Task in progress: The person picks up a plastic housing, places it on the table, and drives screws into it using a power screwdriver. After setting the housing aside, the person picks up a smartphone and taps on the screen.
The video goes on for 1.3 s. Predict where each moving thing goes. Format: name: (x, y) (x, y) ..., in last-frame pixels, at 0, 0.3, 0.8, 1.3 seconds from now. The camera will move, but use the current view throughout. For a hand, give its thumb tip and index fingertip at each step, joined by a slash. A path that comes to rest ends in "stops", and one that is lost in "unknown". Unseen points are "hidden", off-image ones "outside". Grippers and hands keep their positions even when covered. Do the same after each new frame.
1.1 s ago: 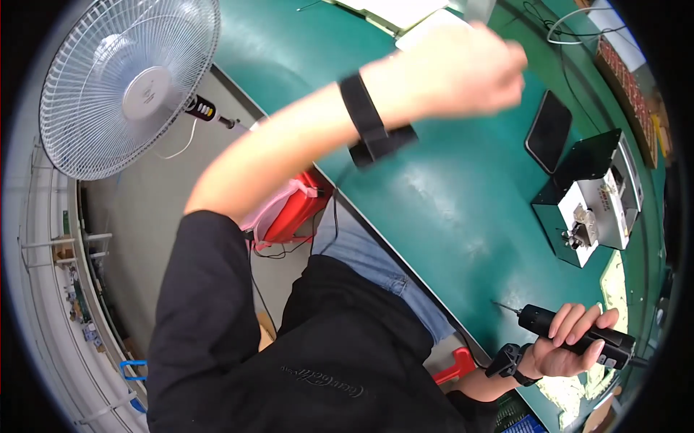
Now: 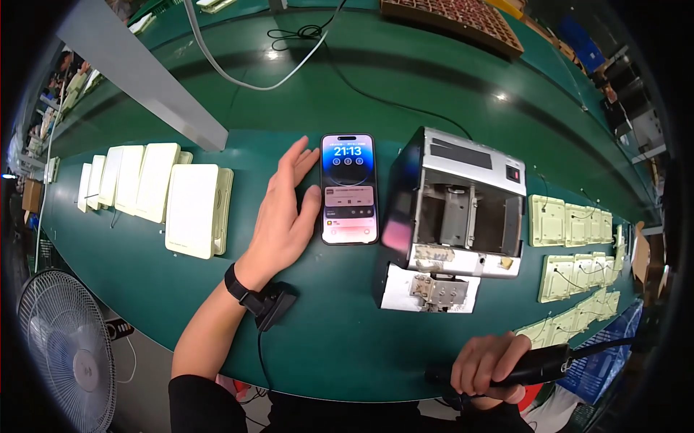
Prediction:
left hand: (325, 203)/(304, 144) (324, 204)/(315, 153) (332, 209)/(332, 163) (335, 209)/(339, 161)

